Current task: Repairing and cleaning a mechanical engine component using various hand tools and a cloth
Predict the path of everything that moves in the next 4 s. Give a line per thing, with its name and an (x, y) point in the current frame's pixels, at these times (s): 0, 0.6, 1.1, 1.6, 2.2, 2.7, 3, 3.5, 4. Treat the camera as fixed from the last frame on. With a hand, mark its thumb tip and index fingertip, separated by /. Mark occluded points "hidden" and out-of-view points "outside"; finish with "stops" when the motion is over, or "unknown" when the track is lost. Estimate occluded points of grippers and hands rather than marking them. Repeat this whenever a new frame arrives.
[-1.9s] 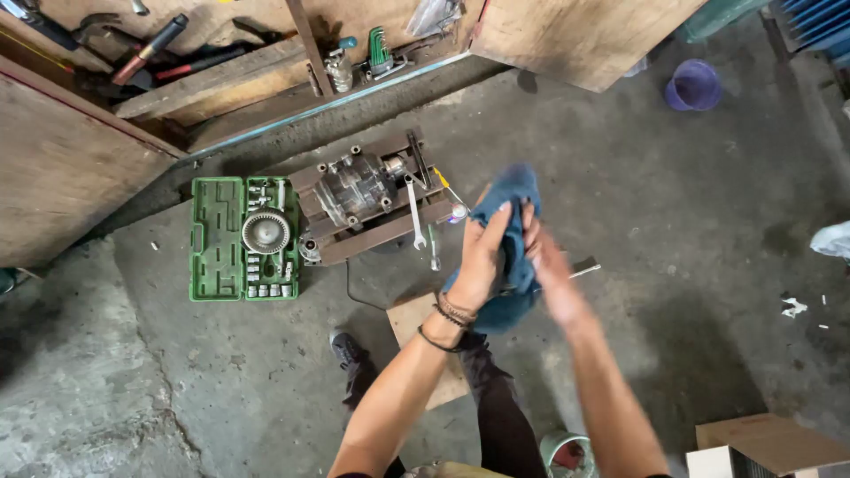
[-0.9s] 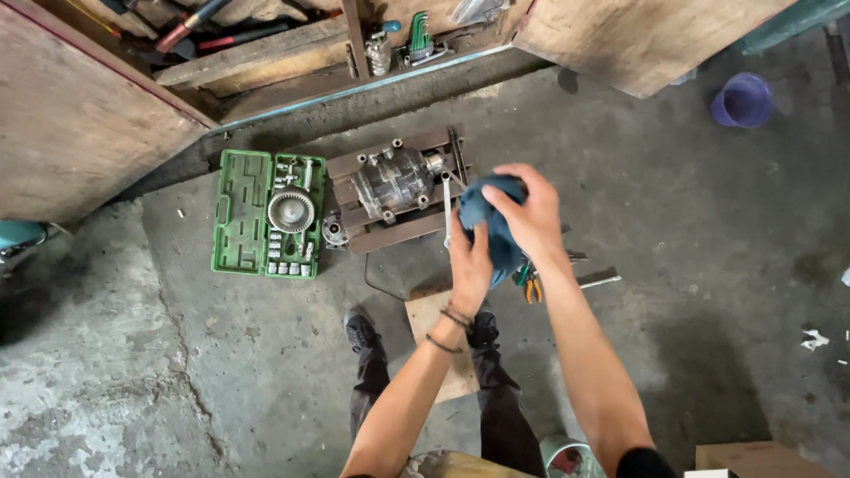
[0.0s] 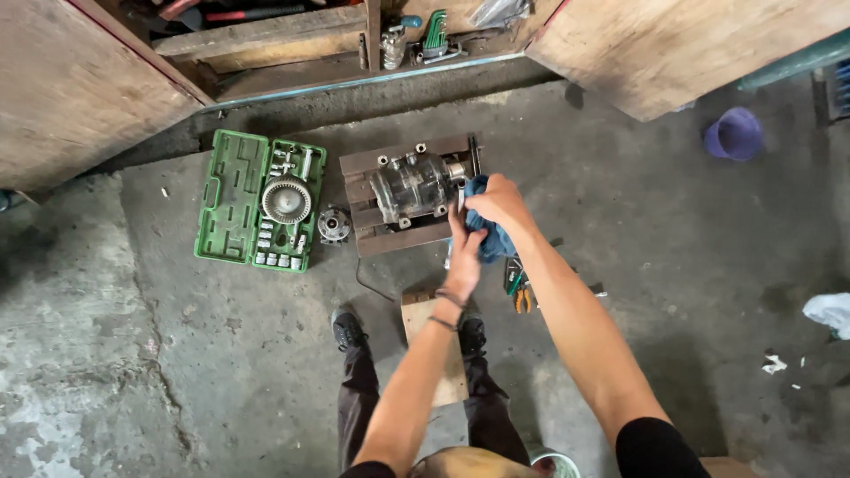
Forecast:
blue cloth rag: (490, 232) (481, 244) (474, 248) (466, 252) (468, 253) (463, 255) (470, 260) (466, 253) (460, 257)
grey metal compressor body: (413, 186) (432, 179) (428, 189) (429, 184) (429, 188) (427, 187) (428, 194) (428, 185) (422, 190)
left hand: (486, 233)/(458, 201) (462, 170)/(432, 143) (435, 156)/(411, 161) (436, 155)/(407, 161) (432, 159)/(417, 161) (432, 156)/(414, 158) (435, 159)/(417, 163) (433, 151)/(415, 157) (427, 154)/(409, 158)
right hand: (468, 207)/(488, 191) (489, 199)/(498, 202) (477, 204)/(486, 211) (473, 205)/(478, 220) (474, 212)/(480, 225) (465, 210)/(475, 224) (469, 214)/(480, 227) (472, 204)/(481, 218) (468, 211)/(473, 221)

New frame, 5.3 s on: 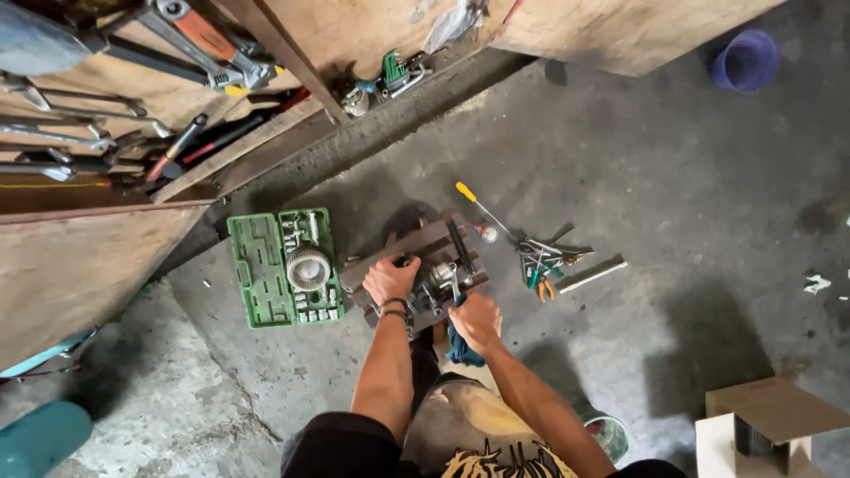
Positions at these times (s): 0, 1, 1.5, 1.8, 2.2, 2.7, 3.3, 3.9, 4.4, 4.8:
blue cloth rag: (462, 347) (469, 346) (473, 338) (468, 347) (470, 354) (469, 346) (467, 365) (482, 356) (479, 358) (474, 344)
grey metal compressor body: (418, 285) (424, 288) (427, 282) (427, 293) (426, 297) (425, 291) (439, 301) (428, 296) stops
silver combination wrench: (456, 292) (461, 288) (461, 294) (458, 298) (460, 303) (459, 294) (463, 317) (458, 315) stops
L-shaped hex key: hidden hidden (467, 281) (465, 289) (467, 298) (465, 291) (467, 293) stops
left hand: (415, 260)/(402, 260) (420, 259)/(406, 259) (424, 260)/(407, 261) (421, 261)/(407, 261) (423, 266)/(408, 266) (423, 261)/(408, 260) (445, 283)/(420, 282) (426, 267)/(408, 270) (428, 267)/(412, 269) (427, 266)/(414, 268)
right hand: (451, 308)/(465, 312) (461, 306)/(474, 312) (464, 316)/(477, 314) (458, 312)/(471, 311) (461, 322)/(470, 319) (458, 317)/(469, 313) (465, 344)/(479, 342) (467, 317)/(478, 313) (464, 329)/(476, 323) (464, 325)/(481, 320)

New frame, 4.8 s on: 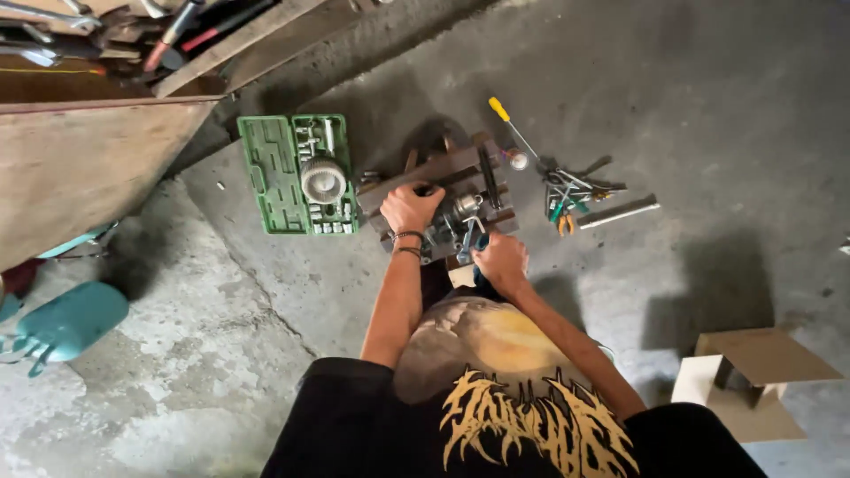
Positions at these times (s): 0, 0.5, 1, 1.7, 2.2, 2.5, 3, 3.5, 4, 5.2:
blue cloth rag: (481, 272) (481, 274) (478, 274) (468, 284) (476, 284) (476, 283) (476, 285) (477, 285) (481, 282) (492, 281)
grey metal compressor body: (438, 226) (444, 224) (442, 219) (436, 225) (434, 222) (431, 219) (430, 214) (429, 214) (427, 211) (420, 214)
L-shaped hex key: (481, 226) (484, 227) (483, 227) hidden hidden hidden (478, 225) (477, 224) (477, 220) (501, 231)
left hand: (438, 189)/(425, 190) (445, 189)/(429, 187) (448, 187)/(428, 185) (441, 190)/(421, 186) (438, 187)/(422, 183) (438, 183)/(420, 181) (440, 179)/(417, 179) (437, 177)/(417, 179) (439, 174)/(420, 176) (433, 170)/(409, 168)
right hand: (473, 253)/(491, 249) (478, 253)/(492, 249) (476, 255)/(485, 251) (468, 252)/(479, 252) (472, 253)/(486, 249) (469, 249)/(486, 246) (472, 250)/(489, 251) (470, 251)/(488, 251) (470, 245)/(492, 243) (493, 249)/(506, 242)

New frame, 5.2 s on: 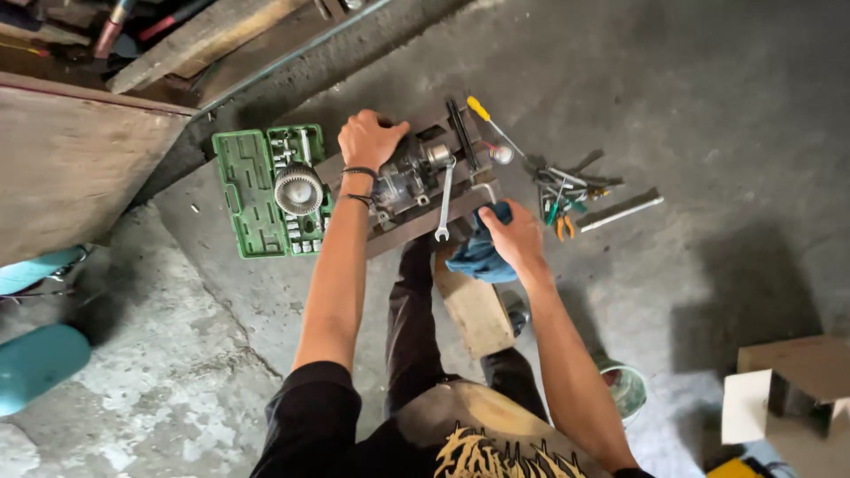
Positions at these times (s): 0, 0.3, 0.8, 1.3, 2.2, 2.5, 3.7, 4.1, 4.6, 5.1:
blue cloth rag: (485, 252) (483, 257) (481, 237) (468, 228) (455, 225) (445, 210) (442, 241) (455, 236) (441, 250) (453, 250)
grey metal compressor body: (397, 182) (391, 183) (382, 192) (383, 190) (384, 197) (387, 191) (368, 193) (373, 192) stops
silver combination wrench: (446, 199) (446, 199) (446, 199) (446, 199) hidden hidden (429, 196) (428, 214) (432, 196) (430, 220)
L-shaped hex key: (490, 193) (493, 204) (502, 181) (468, 169) (440, 163) (437, 150) (439, 178) (445, 167) hidden hidden
left hand: (408, 127)/(383, 131) (393, 146)/(373, 114) (400, 243)/(336, 205) (390, 232)/(338, 197) (376, 218)/(347, 206) (375, 197)/(348, 212) (349, 222)/(338, 215) (354, 220)/(339, 218) (354, 224)/(341, 220) (357, 226)/(345, 224)
right hand: (482, 212)/(497, 208) (481, 225)/(496, 225) (492, 199)/(501, 206) (459, 191)/(470, 179) (437, 183)/(446, 190) (433, 166)/(446, 163) (434, 201)/(441, 207) (441, 194)/(448, 201) (437, 210)/(445, 215) (440, 213)/(454, 201)

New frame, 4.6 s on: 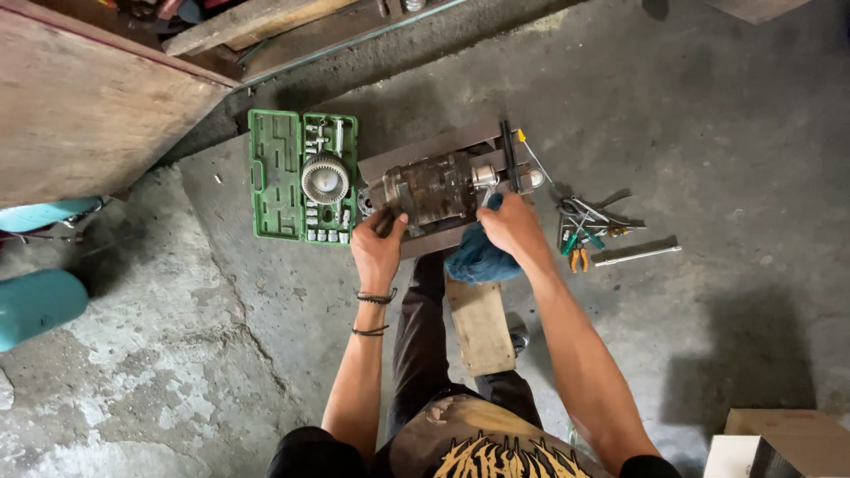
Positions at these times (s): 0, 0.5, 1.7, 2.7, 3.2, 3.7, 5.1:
grey metal compressor body: (429, 191) (427, 192) (442, 188) (459, 187) stops
silver combination wrench: (485, 202) (477, 225) (473, 235) hidden hidden (507, 184) (495, 212)
left hand: (405, 217)/(390, 211) (405, 219)/(392, 215) (457, 196)/(430, 156) (470, 195)/(457, 154) (478, 211)/(460, 150) (479, 208)/(458, 152) (484, 209)/(464, 155)
right hand: (486, 217)/(491, 222) (487, 220)/(500, 210) (480, 221)/(496, 214) (494, 217)/(502, 214) (490, 222)/(504, 213) (494, 217)/(501, 215) (501, 220)/(511, 214)

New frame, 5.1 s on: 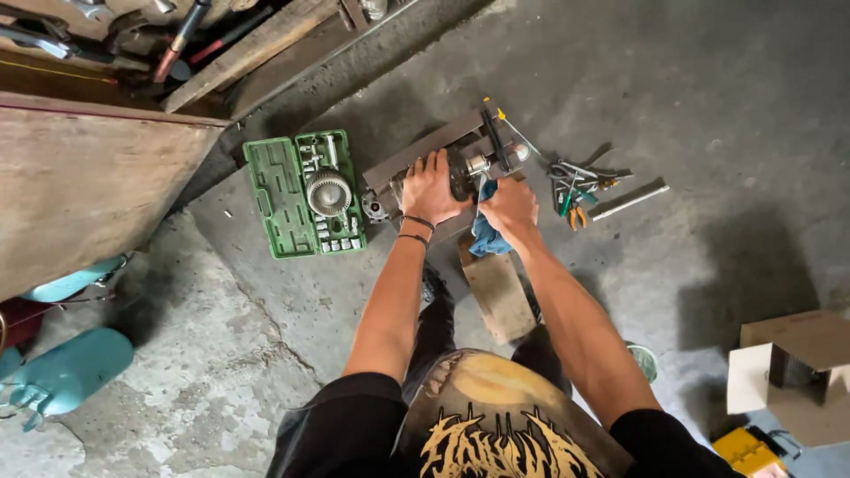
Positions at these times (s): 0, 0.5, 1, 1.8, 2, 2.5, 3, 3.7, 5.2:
silver combination wrench: (479, 198) (474, 200) (473, 202) (470, 205) (469, 206) (467, 201) (472, 193) (471, 195) (473, 179)
left hand: (469, 198)/(440, 151) (463, 189)/(436, 142) (454, 187)/(428, 148) (458, 195)/(427, 148) (455, 198)/(430, 152) (450, 190)/(432, 156) (410, 168)/(402, 169) (404, 171)/(401, 180) (408, 158)/(404, 166)
right hand: (486, 205)/(494, 197) (480, 202)/(487, 193) (483, 200)/(484, 193) (477, 205)/(482, 194) (475, 212)/(481, 203) (474, 212)/(483, 200) (477, 213)/(482, 205) (478, 214)/(480, 208) (476, 202)/(481, 194)

